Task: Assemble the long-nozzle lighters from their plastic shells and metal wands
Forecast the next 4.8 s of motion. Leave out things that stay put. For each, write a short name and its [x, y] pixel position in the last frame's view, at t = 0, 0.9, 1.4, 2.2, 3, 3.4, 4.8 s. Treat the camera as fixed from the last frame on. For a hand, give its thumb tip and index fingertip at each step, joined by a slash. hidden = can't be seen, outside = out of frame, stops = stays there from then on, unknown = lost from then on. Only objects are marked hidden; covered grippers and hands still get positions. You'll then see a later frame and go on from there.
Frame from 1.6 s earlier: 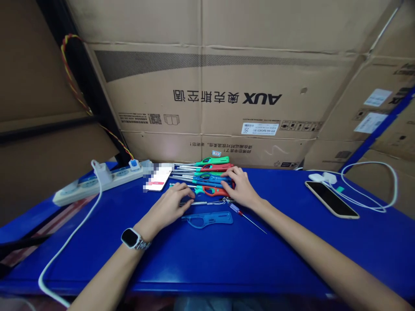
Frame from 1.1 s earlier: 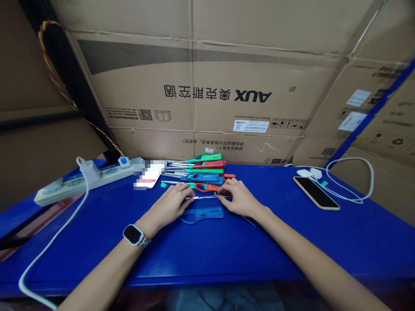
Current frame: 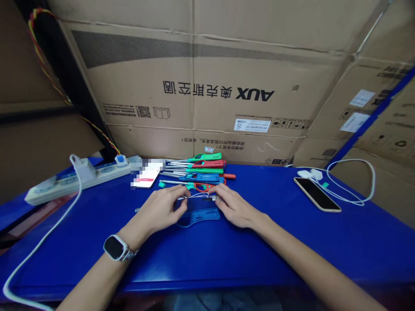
metal wand with wired igniter assembly: [185, 199] [181, 200] [180, 201] [175, 209] [172, 215] [172, 216] [180, 209]
left hand: [186, 201]/[189, 200] [185, 202]/[186, 205] [183, 203]/[184, 204] [193, 211]/[195, 210] [193, 220]/[197, 220] [194, 221]/[192, 228] [200, 211]/[202, 212]
right hand: [215, 199]/[208, 196] [208, 212]/[208, 207] [206, 206]/[207, 206] [200, 215]/[200, 215] [205, 217]/[198, 218] [204, 218]/[202, 220] [211, 214]/[205, 215]

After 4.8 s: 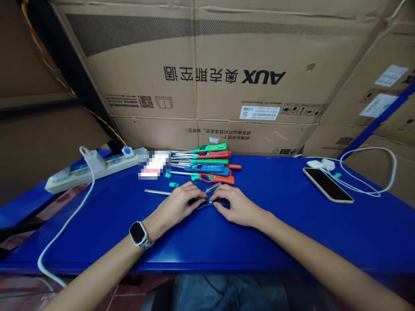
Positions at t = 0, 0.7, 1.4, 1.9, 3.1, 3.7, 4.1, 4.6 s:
metal wand with wired igniter assembly: [185, 198] [185, 199] [185, 199] [183, 202] [186, 199] [187, 196] [190, 195] [194, 195]
left hand: [204, 200]/[207, 201] [202, 204]/[203, 205] [204, 202]/[205, 204] [204, 204]/[208, 207] [205, 213]/[201, 207] [204, 211]/[199, 213] stops
right hand: [215, 203]/[210, 204] [212, 205]/[211, 205] [211, 201]/[209, 204] [212, 204]/[210, 207] [209, 203]/[206, 202] [207, 205]/[209, 206] [213, 204]/[211, 205] [216, 196]/[214, 193]

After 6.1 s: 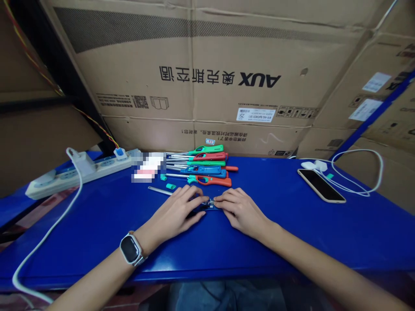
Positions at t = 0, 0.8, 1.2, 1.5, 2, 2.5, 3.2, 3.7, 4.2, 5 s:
blue lighter shell half (base): [209, 206] [213, 203] [214, 203] [214, 204] [217, 203] [207, 203] [198, 205] [200, 202] [199, 203] [204, 202]
left hand: [204, 212]/[210, 203] [211, 207]/[215, 200] [211, 209]/[215, 199] [209, 210]/[212, 206] [209, 210]/[213, 207] [190, 201]/[195, 196] [184, 200]/[194, 199] [183, 199]/[194, 197] [186, 200]/[190, 206] [191, 200]/[190, 203]
right hand: [222, 207]/[213, 207] [225, 200]/[219, 193] [226, 203]/[224, 207] [226, 205]/[224, 208] [233, 194]/[223, 189] [224, 200]/[220, 201] [202, 206]/[199, 199] [202, 201]/[200, 199] [202, 201]/[200, 199] [214, 191]/[206, 192]

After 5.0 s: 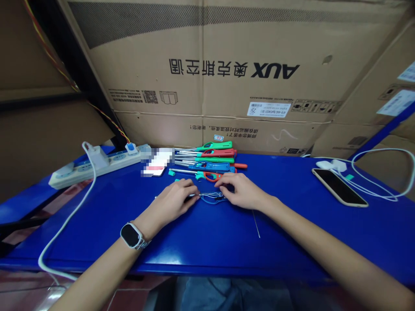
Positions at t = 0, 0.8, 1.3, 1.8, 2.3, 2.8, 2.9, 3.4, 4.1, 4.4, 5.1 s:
left hand: [198, 195]/[197, 198] [207, 192]/[210, 196] [209, 194]/[211, 198] [203, 198]/[208, 202] [201, 200]/[206, 202] [203, 201]/[211, 200] [203, 201]/[211, 198] [213, 205]/[211, 199] [214, 206]/[215, 198] [214, 206]/[216, 200] [213, 205]/[210, 198]
right hand: [222, 188]/[213, 189] [226, 192]/[219, 192] [221, 194]/[219, 196] stops

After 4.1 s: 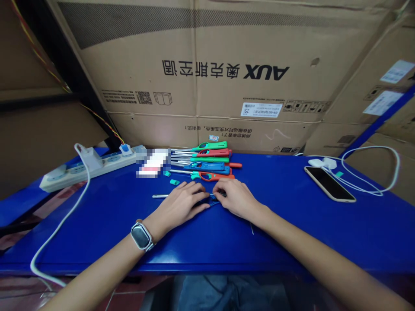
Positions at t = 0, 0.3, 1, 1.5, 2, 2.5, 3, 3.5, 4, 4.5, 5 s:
small green plastic trigger: [195, 175] [195, 175] [195, 175] [193, 175] [194, 176] [199, 178] [206, 180] [207, 181] [208, 188] [208, 193] [210, 195]
left hand: [209, 206]/[211, 198] [210, 205]/[212, 200] [208, 204]/[206, 198] [182, 179]/[183, 182] [183, 179]/[185, 182] [202, 188]/[207, 182] [204, 181]/[204, 181] [206, 182]/[203, 181] [203, 188]/[210, 186] [203, 190]/[208, 190] [208, 193]/[209, 193]
right hand: [218, 193]/[215, 196] [219, 193]/[215, 196] [219, 193]/[215, 195] [202, 178]/[202, 179] [200, 176]/[200, 174] [210, 184]/[209, 184] [206, 184]/[206, 181] [205, 182]/[204, 179] [209, 185]/[205, 177] [217, 192]/[216, 191] [217, 192]/[215, 193]

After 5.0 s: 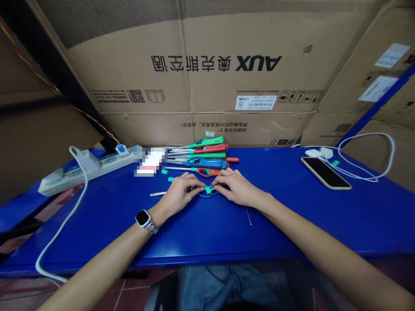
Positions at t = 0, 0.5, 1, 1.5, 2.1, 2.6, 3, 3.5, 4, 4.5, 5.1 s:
blue lighter shell half (base): [209, 193] [206, 193] [206, 192] [207, 191] [209, 191] [218, 187] [218, 188] [220, 189] [218, 188] [210, 189] [210, 189]
blue lighter shell half (cover): [211, 162] [211, 162] [211, 162] [211, 162] [211, 162] [211, 162] [211, 162] [211, 162] [207, 163] [201, 161] [212, 182]
left hand: [205, 188]/[207, 188] [204, 191]/[205, 189] [205, 193]/[204, 197] [205, 194]/[205, 197] [205, 197]/[209, 185] [213, 195]/[214, 188] [212, 197]/[218, 187] [213, 197]/[220, 190] [211, 199]/[218, 185] [193, 180]/[196, 174] [195, 186]/[199, 179]
right hand: [215, 187]/[212, 188] [210, 192]/[207, 189] [213, 188]/[209, 187] [213, 188]/[211, 187] [213, 189]/[205, 182] [212, 167]/[209, 161] [223, 183]/[219, 184] [223, 185]/[222, 189] [214, 168]/[211, 165] [208, 164]/[206, 160] [216, 189]/[211, 174]

